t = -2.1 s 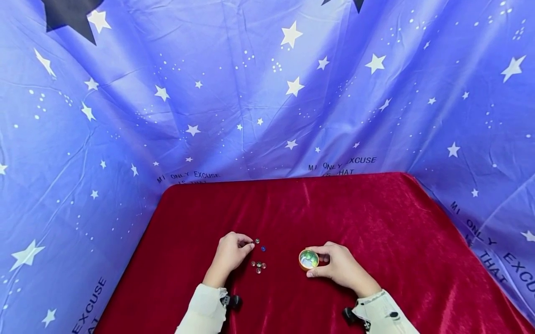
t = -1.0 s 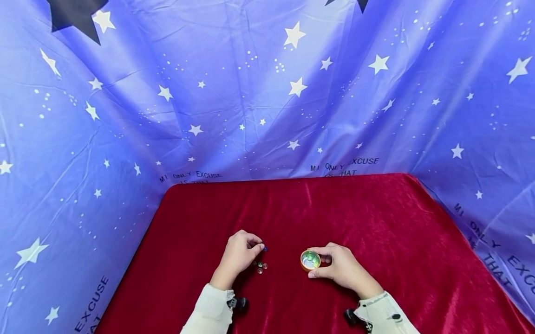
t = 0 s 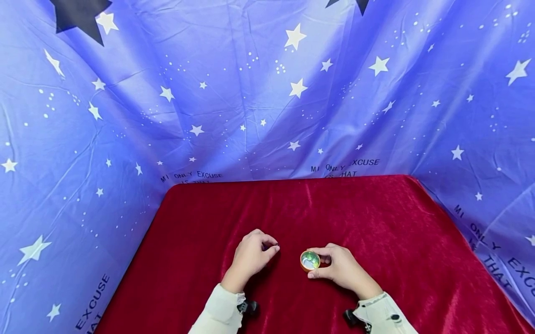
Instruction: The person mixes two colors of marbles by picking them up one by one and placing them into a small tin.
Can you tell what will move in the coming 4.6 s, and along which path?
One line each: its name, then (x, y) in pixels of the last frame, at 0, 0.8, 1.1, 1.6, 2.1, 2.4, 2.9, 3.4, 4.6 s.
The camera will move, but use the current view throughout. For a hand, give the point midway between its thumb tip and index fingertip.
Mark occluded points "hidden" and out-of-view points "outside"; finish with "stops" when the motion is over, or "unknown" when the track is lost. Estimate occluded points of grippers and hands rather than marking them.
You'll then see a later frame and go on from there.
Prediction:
clear glass marble: (278, 246) (286, 245) (289, 246) (294, 248) (298, 250) (300, 250) (303, 253) (306, 254) hidden
left hand: (284, 248) (293, 249) (297, 249) (301, 251) (305, 252) (307, 253) (311, 254) (312, 255) (295, 253)

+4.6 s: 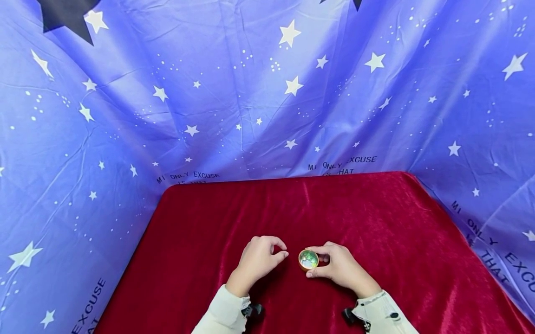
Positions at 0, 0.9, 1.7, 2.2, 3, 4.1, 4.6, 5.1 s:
clear glass marble: hidden hidden hidden (253, 264) (253, 264) (255, 259) (261, 257) (265, 252)
left hand: (293, 253) (272, 257) (263, 263) (261, 267) (261, 268) (263, 263) (268, 261) (272, 255)

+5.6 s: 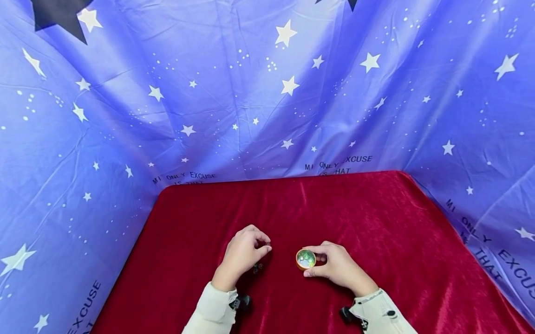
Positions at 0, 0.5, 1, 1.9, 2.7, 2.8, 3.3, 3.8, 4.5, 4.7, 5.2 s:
clear glass marble: (270, 244) (280, 241) (291, 242) (299, 248) (301, 251) (301, 251) (302, 252) (302, 253) (303, 254) hidden hidden
left hand: (277, 248) (288, 243) (300, 244) (307, 250) (310, 254) (311, 254) (311, 255) (311, 255) (311, 255) (310, 255) (302, 254)

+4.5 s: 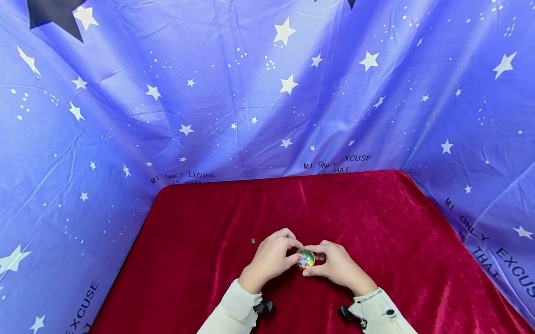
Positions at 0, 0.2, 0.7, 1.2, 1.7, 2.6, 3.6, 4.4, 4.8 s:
left hand: (310, 255) (309, 255) (301, 253) (290, 254) (281, 256) (269, 261) (267, 269) stops

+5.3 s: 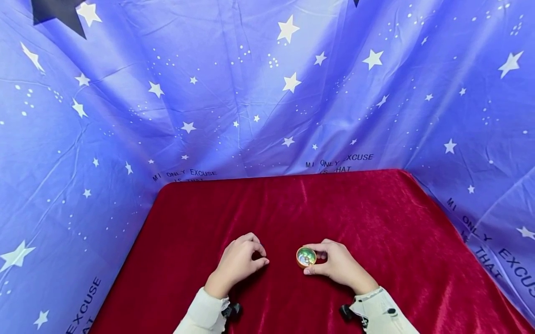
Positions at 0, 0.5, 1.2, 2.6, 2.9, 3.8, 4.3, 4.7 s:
clear glass marble: (266, 258) (273, 253) (283, 247) (297, 246) (299, 246) (301, 249) stops
left hand: (273, 262) (280, 256) (290, 251) (305, 248) (307, 248) (311, 251) stops

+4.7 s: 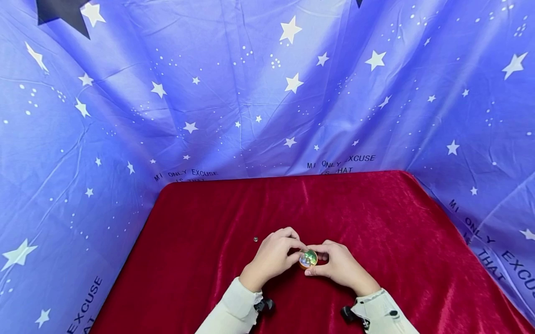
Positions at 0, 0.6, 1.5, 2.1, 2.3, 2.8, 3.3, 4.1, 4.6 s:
left hand: (312, 254) (311, 254) (302, 248) (283, 235) (278, 232) (266, 229) (262, 234) (262, 242) (262, 242)

